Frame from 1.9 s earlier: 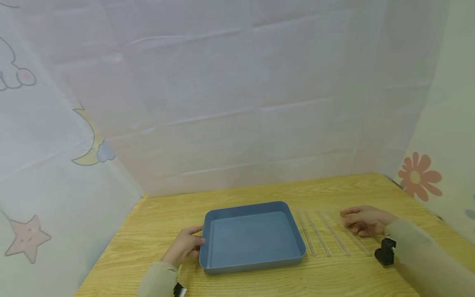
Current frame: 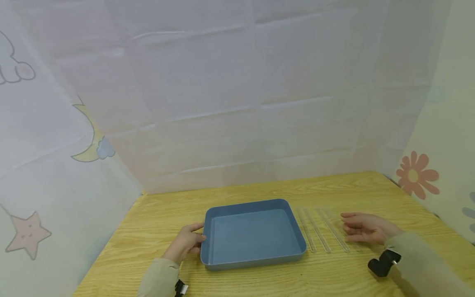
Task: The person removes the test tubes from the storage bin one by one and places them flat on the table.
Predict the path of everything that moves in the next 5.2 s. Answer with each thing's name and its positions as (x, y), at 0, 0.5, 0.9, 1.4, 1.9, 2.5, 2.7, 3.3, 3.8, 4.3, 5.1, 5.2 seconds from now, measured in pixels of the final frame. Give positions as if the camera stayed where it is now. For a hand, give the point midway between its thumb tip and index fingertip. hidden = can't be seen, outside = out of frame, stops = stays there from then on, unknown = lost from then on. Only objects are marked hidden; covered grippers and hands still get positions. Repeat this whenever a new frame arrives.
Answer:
right hand: (349, 219) (352, 216) (341, 209) (315, 206) (298, 206) (279, 208) (272, 209) (257, 212) (244, 216) (232, 223) (221, 230) (219, 230)

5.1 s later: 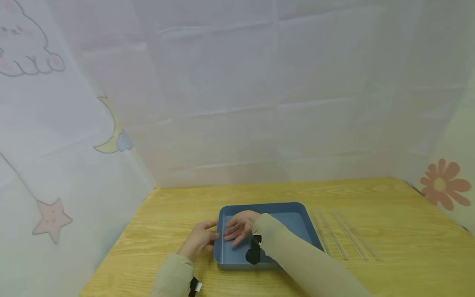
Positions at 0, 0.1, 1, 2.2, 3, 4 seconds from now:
clear test tube: (223, 241) (223, 241) (233, 235) (266, 229) (279, 229) (298, 228)
right hand: (233, 228) (231, 228) (234, 223) (264, 214) (277, 211) (294, 210)

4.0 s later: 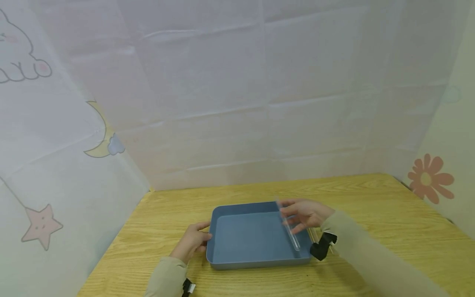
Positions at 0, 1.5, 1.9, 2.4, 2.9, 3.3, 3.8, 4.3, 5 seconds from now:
clear test tube: (289, 226) (310, 224) (318, 226) (323, 227) (333, 227) (337, 227) (348, 230) (362, 230) (365, 230)
right hand: (285, 208) (307, 208) (312, 210) (318, 212) (328, 210) (333, 210) (343, 215) (355, 215) (360, 213)

